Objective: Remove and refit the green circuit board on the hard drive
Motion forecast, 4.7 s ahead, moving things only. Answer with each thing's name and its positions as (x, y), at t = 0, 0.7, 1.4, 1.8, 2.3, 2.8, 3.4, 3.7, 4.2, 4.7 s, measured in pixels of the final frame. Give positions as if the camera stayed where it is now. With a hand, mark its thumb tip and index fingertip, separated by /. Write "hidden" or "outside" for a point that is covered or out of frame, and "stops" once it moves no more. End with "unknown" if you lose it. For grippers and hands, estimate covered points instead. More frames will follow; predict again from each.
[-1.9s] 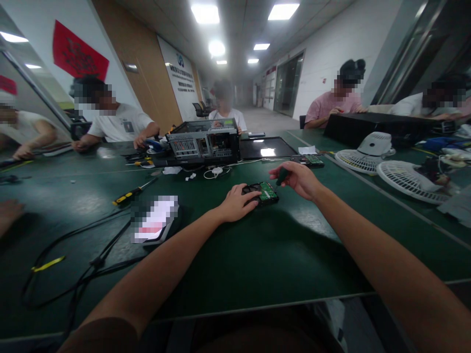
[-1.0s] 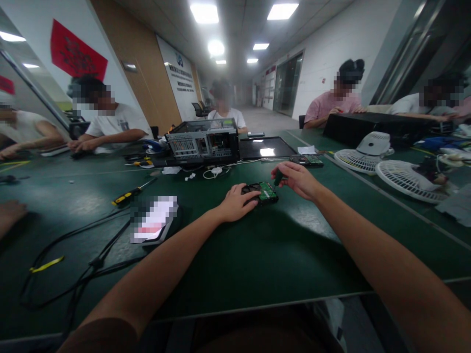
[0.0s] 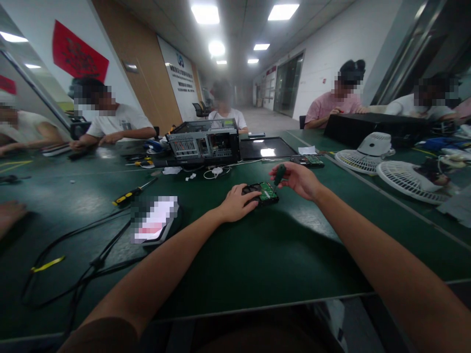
dark green-handled screwdriver: (279, 176) (278, 176) (278, 177) (277, 177) (277, 178) (278, 177) (280, 176) (287, 170) (328, 168) (312, 178)
left hand: (257, 203)/(261, 193) (256, 202)/(260, 194) (256, 203)/(261, 193) (257, 203)/(261, 193) (256, 202)/(261, 193) (256, 203)/(260, 193) (256, 202)/(261, 193) (256, 202)/(260, 193) (251, 191)/(244, 180) (217, 188)/(203, 177)
right hand: (283, 163)/(276, 168) (281, 165)/(277, 169) (281, 166)/(278, 170) (281, 165)/(274, 171) (281, 165)/(274, 169) (281, 164)/(277, 169) (283, 162)/(279, 167) (292, 154)/(289, 160) (322, 167)/(328, 168) (312, 180)/(311, 175)

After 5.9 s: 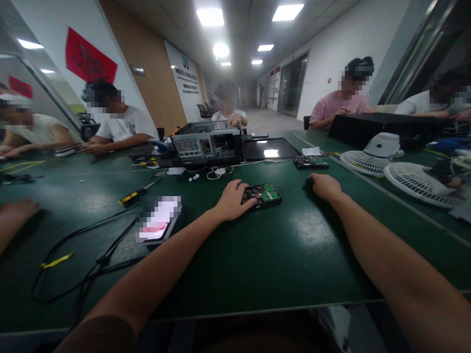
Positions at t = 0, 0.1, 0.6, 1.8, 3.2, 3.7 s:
dark green-handled screwdriver: (312, 180) (311, 181) (310, 181) (308, 178) (301, 178) (269, 195)
left hand: (255, 200)/(249, 187) (256, 203)/(249, 188) (257, 209)/(252, 189) stops
right hand: (315, 184)/(310, 179) (315, 184)/(309, 178) (313, 185)/(308, 180) (312, 186)/(305, 179) (295, 180)/(298, 181) (265, 197)/(265, 196)

